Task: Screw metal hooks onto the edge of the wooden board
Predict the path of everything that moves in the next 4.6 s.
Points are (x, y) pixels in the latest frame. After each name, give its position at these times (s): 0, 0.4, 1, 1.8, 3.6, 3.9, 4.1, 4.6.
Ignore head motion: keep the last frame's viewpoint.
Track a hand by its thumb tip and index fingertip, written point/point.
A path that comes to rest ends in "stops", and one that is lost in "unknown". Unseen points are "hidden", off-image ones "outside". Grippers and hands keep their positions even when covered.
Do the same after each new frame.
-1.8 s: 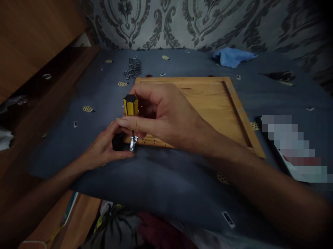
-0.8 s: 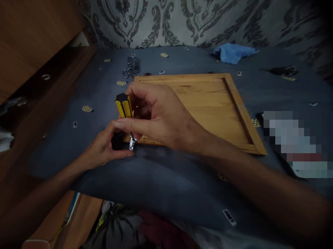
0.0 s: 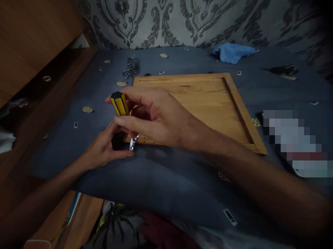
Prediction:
yellow and black screwdriver: (123, 112) (126, 114) (132, 96) (128, 108) (127, 113) (125, 116) (130, 98) (130, 108)
right hand: (111, 120)/(122, 117) (110, 120)/(130, 116) (107, 99)/(143, 97) (114, 111)/(137, 111) (113, 121)/(133, 120) (115, 124)/(131, 123) (114, 99)/(130, 105) (116, 113)/(136, 115)

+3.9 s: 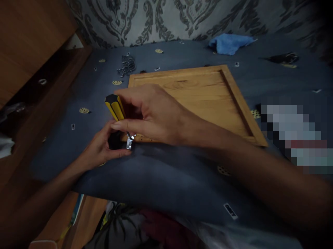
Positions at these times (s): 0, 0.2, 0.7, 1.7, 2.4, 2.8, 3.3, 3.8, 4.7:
yellow and black screwdriver: (118, 114) (121, 95) (122, 106) (117, 115) (116, 105) (119, 104) (118, 109) (117, 111) (114, 116)
left hand: (132, 151)/(127, 130) (132, 151)/(127, 125) (133, 152)/(128, 126) (131, 151)/(128, 127) (132, 151)/(128, 126) (132, 151)/(129, 128) (132, 152)/(129, 123) (132, 150)/(129, 130) (133, 151)/(128, 131)
right hand: (108, 123)/(124, 122) (104, 97)/(121, 103) (109, 112)/(129, 113) (111, 126)/(117, 130) (96, 112)/(116, 116) (102, 110)/(125, 115) (105, 116)/(126, 119) unknown

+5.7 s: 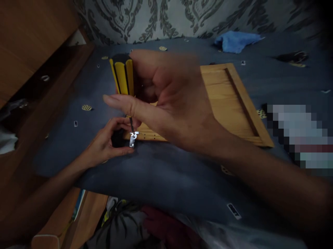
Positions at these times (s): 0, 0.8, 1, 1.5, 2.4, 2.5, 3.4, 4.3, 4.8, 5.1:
yellow and black screwdriver: (125, 89) (122, 108) (121, 109) (120, 113) (122, 108) (121, 108) (129, 68) (123, 106) (116, 115) (117, 113)
right hand: (103, 94)/(126, 105) (105, 112)/(126, 115) (112, 120)/(120, 119) (103, 113)/(131, 119) (113, 114)/(122, 112) (114, 116)/(122, 113) (107, 85)/(130, 93) (112, 111)/(123, 110) (107, 123)/(115, 116) (104, 121)/(114, 116)

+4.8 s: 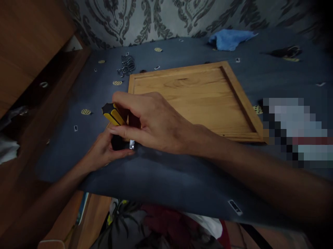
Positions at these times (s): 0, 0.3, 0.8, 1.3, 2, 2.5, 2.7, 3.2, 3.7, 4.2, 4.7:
yellow and black screwdriver: (116, 118) (115, 117) (115, 115) (113, 115) (122, 107) (120, 110) (117, 113) (119, 113) (114, 110) (117, 117) (119, 116)
left hand: (134, 151)/(129, 132) (134, 150)/(129, 131) (135, 151)/(130, 127) (134, 150)/(128, 131) (136, 152)/(131, 128) (135, 152)/(131, 121) (134, 151)/(129, 125) (134, 151)/(129, 126) (124, 115)/(119, 88) (124, 106)/(122, 95) (123, 106)/(124, 96)
right hand: (106, 127)/(114, 119) (103, 125)/(113, 120) (106, 125)/(118, 128) (102, 122)/(125, 125) (108, 111)/(130, 117) (108, 115)/(130, 120) (107, 118)/(129, 123) (103, 118)/(119, 119) (106, 116)/(112, 115) (145, 144)/(137, 140) (145, 146)/(133, 141)

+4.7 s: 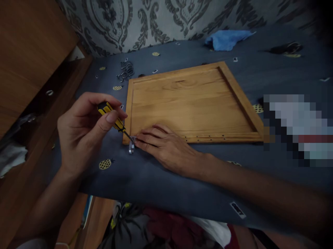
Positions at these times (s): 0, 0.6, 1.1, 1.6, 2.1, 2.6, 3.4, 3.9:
yellow and black screwdriver: (116, 121) (119, 123) (120, 123) (114, 124) (109, 125) (114, 127) (117, 126) hidden
left hand: (119, 112)/(120, 103) (118, 67)/(110, 124) (126, 63)/(110, 124) unknown

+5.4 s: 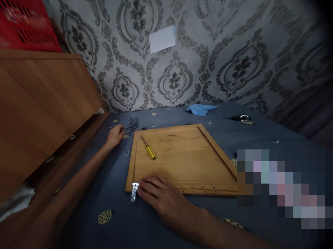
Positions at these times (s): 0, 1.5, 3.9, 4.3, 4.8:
silver metal hook: hidden hidden (130, 155) (143, 181) (144, 188)
left hand: (128, 132)/(126, 128) (130, 133)/(129, 129) (130, 155)/(128, 152) (143, 180)/(142, 175) (145, 186)/(145, 185)
right hand: (147, 200)/(135, 192) (146, 199)/(136, 191) outside (151, 195)/(146, 188) (145, 200)/(142, 203)

